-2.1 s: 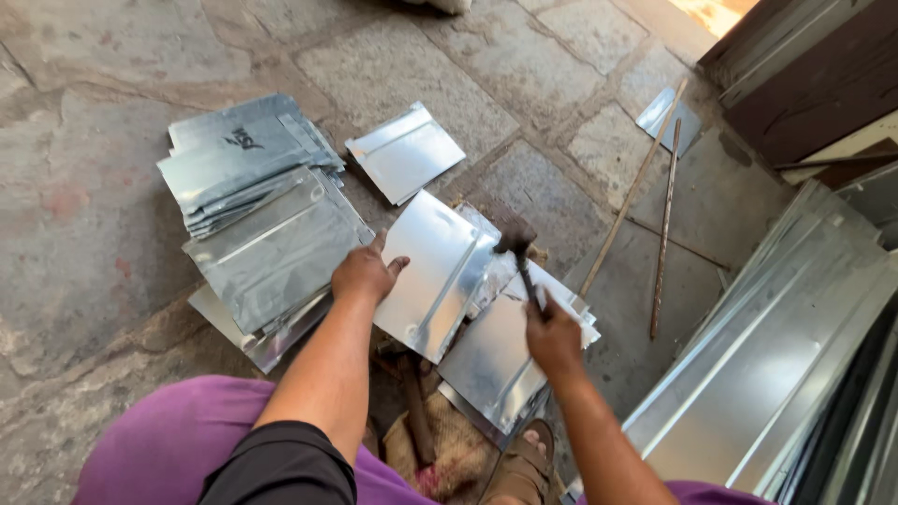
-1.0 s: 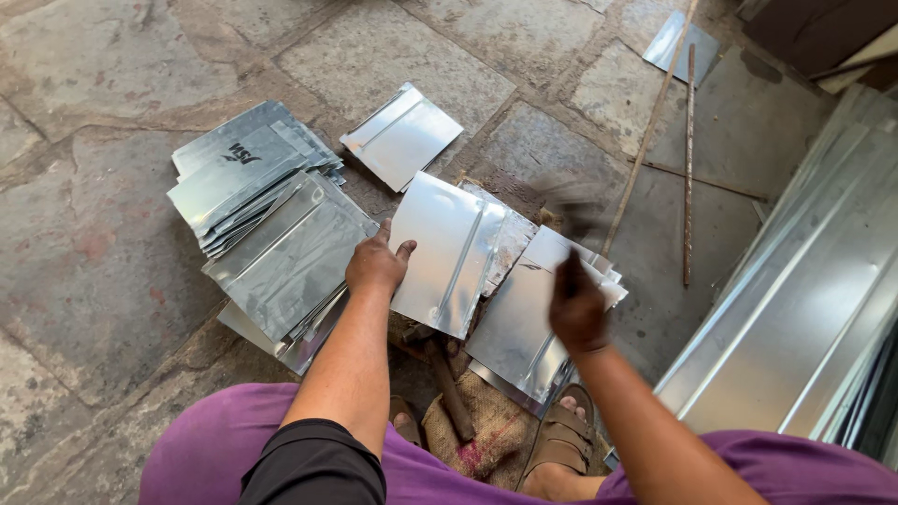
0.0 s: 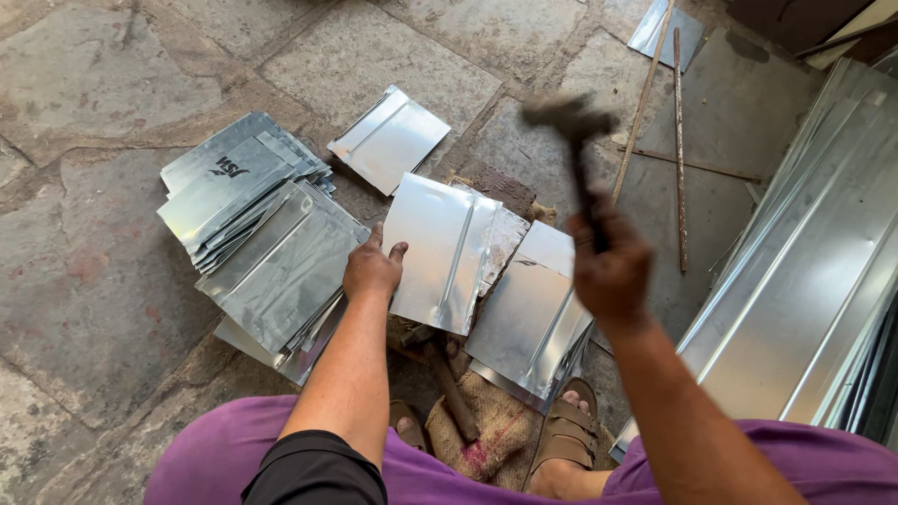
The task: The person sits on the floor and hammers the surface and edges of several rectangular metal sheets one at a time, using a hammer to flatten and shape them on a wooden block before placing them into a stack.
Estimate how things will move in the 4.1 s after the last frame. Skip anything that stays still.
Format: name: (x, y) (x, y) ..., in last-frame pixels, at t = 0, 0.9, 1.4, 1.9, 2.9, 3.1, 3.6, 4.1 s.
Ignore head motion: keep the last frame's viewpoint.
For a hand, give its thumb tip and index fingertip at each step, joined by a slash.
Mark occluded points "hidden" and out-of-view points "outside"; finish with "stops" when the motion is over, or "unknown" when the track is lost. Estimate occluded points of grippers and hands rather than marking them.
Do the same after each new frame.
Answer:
ball-peen hammer: (578, 166) (511, 260) (505, 233) (548, 303) (560, 319) (561, 317) (555, 315) (567, 212)
shiny ridged metal sheet: (439, 252) (425, 254) (393, 248) stops
left hand: (407, 246)/(377, 226) (395, 250)/(374, 214) outside outside outside outside outside outside
right hand: (574, 224)/(583, 200) (521, 291)/(527, 270) (508, 263)/(515, 253) (510, 252)/(520, 263) (516, 248)/(508, 261) (518, 246)/(511, 261) (505, 234)/(512, 265) (557, 222)/(563, 227)

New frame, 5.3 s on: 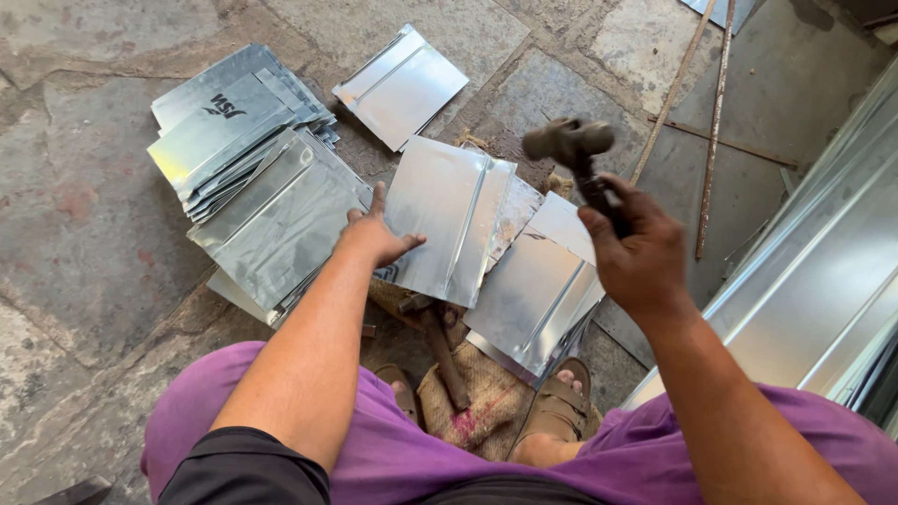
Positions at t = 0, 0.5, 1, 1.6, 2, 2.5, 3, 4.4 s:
ball-peen hammer: (586, 180) (524, 235) (569, 218) (578, 211) (643, 132) (551, 195) (522, 239) (554, 200)
shiny ridged metal sheet: (443, 220) (445, 219) (445, 218) (445, 215) (441, 212) (439, 215) (438, 211) (440, 201)
left hand: (424, 242)/(374, 181) (421, 256)/(391, 188) (422, 254)/(389, 190) (426, 251)/(386, 192) (425, 246)/(382, 191) stops
right hand: (587, 208)/(603, 178) (530, 248)/(535, 228) (557, 237)/(557, 232) (559, 233)/(558, 222) (622, 194)/(640, 162) (551, 223)/(555, 200) (530, 252)/(532, 234) (556, 225)/(563, 198)

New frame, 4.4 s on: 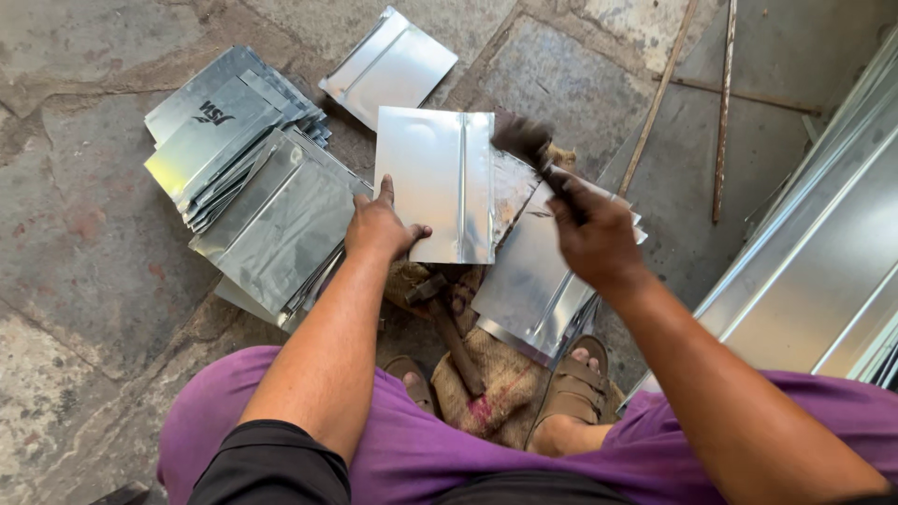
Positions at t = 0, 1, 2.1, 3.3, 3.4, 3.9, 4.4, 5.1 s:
ball-peen hammer: (549, 173) (546, 204) (672, 125) (690, 98) (633, 179) (658, 105) (561, 147) (598, 141)
left hand: (433, 234)/(381, 173) (432, 227)/(376, 173) (433, 218)/(375, 173) (430, 211)/(372, 172) stops
right hand: (552, 198)/(558, 170) (547, 222)/(548, 205) (609, 191)/(627, 160) (628, 181)/(648, 150) (593, 205)/(595, 194) (616, 188)/(640, 151) (568, 204)/(575, 165) (582, 206)/(593, 174)

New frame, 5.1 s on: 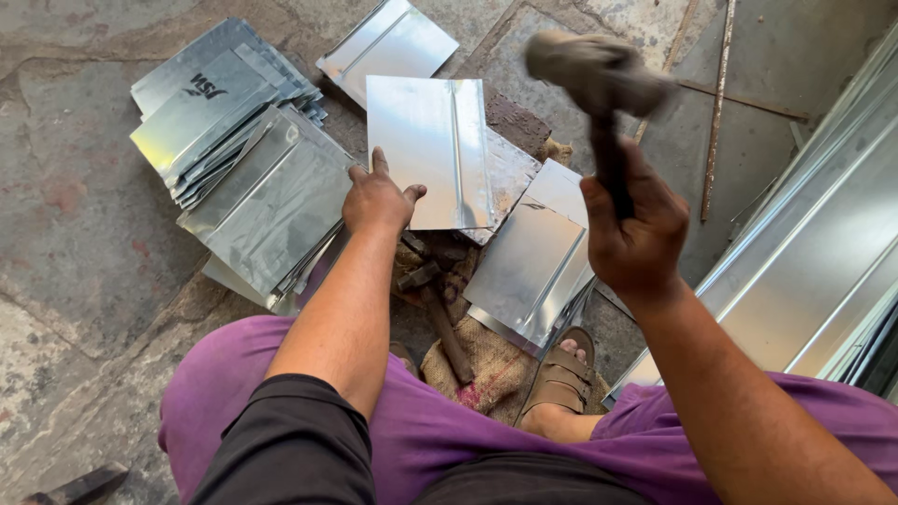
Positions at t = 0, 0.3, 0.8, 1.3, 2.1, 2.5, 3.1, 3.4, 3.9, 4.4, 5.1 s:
ball-peen hammer: (603, 129) (518, 227) (540, 234) (528, 233) (572, 194) (706, 126) (707, 135) (710, 97) (663, 184) (616, 162) (583, 221)
shiny ridged metal sheet: (429, 153) (426, 157) (427, 157) (432, 165) (445, 177) (498, 89) (454, 180) (448, 165) (453, 159) (453, 162) (455, 167)
left hand: (427, 191)/(370, 149) (426, 192)/(369, 151) (426, 193)/(368, 152) (425, 198)/(360, 159) (407, 172)/(397, 181) (425, 137)/(426, 136) (413, 194)/(392, 208) (426, 186)/(377, 176) (447, 186)/(380, 176) (445, 188)/(380, 176) (444, 194)/(380, 181)
right hand: (584, 196)/(597, 163) (527, 252)/(534, 227) (536, 248)/(539, 223) (537, 251)/(545, 237) (573, 205)/(574, 212) (714, 135)/(685, 152) (692, 148)/(676, 161) (665, 141)/(663, 138) (602, 195)/(604, 195) (579, 207)/(602, 173) (557, 226)/(560, 208)

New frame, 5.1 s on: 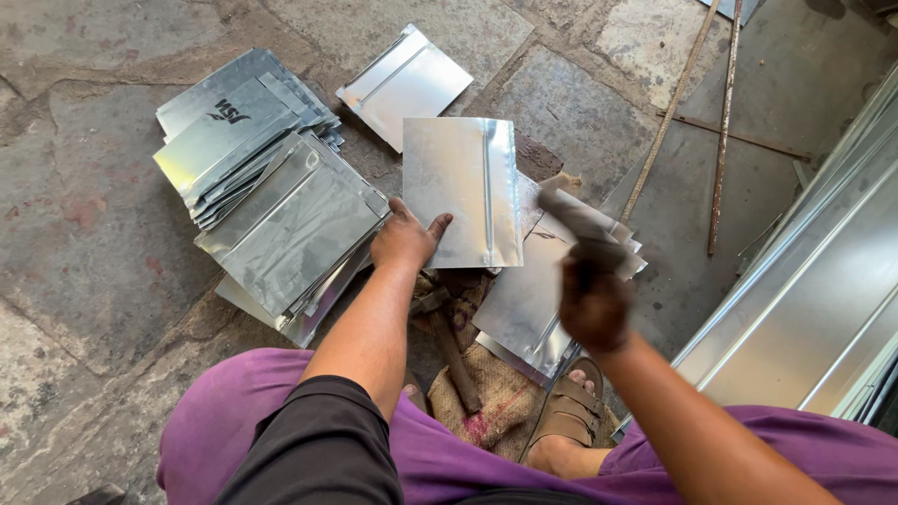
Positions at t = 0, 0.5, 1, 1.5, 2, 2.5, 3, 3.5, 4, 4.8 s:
ball-peen hammer: (589, 252) (677, 193) (617, 159) (564, 177) (517, 230) (516, 241) (569, 214) (630, 141) (565, 139) (585, 198)
shiny ridged metal sheet: (462, 192) (460, 200) (461, 201) (461, 206) (461, 214) (462, 215) (459, 218) (460, 222) (458, 224) (455, 229)
left hand: (450, 218)/(387, 203) (449, 225)/(386, 203) (449, 227)/(386, 205) (448, 231)/(386, 206) (450, 235)/(387, 208) (449, 238)/(387, 214) (447, 240)/(387, 216) (445, 244)/(385, 221) stops
right hand: (564, 256)/(566, 239) (618, 234)/(639, 204) (595, 223)/(617, 190) (563, 221)/(572, 192) (530, 257)/(533, 233) (527, 254)/(529, 239) (552, 233)/(559, 200) (595, 200)/(618, 164) (566, 201)/(588, 154) (560, 221)/(567, 183)

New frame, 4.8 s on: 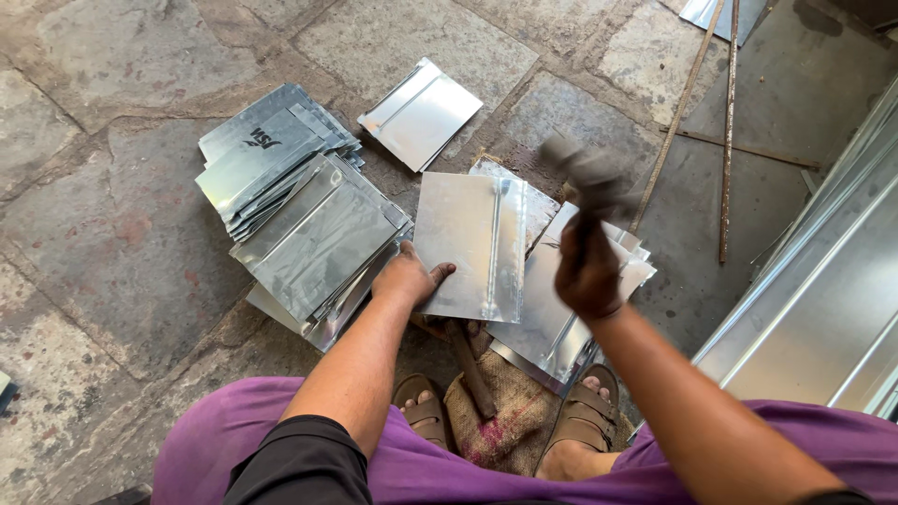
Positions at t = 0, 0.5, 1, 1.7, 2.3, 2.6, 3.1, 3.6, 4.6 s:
ball-peen hammer: (588, 210) (609, 154) (585, 129) (595, 147) (589, 146) (539, 189) (520, 202) (568, 205) (616, 181)
shiny ridged metal sheet: (469, 245) (469, 250) (468, 251) (467, 253) (468, 257) (469, 255) (468, 252) (473, 232) (474, 224)
left hand: (457, 266)/(399, 239) (455, 269)/(397, 241) (454, 270)/(395, 241) (451, 273)/(394, 244) (452, 274)/(396, 244) (449, 273)/(395, 243) (448, 272)/(394, 241) (437, 228)/(434, 230) (445, 243)/(426, 253)
right hand: (565, 233)/(570, 197) (583, 211)/(607, 170) (582, 189)/(599, 149) (576, 199)/(591, 162) (570, 197)/(590, 159) (548, 221)/(557, 197) (533, 232)/(538, 208) (565, 218)/(566, 211) (604, 205)/(612, 186)

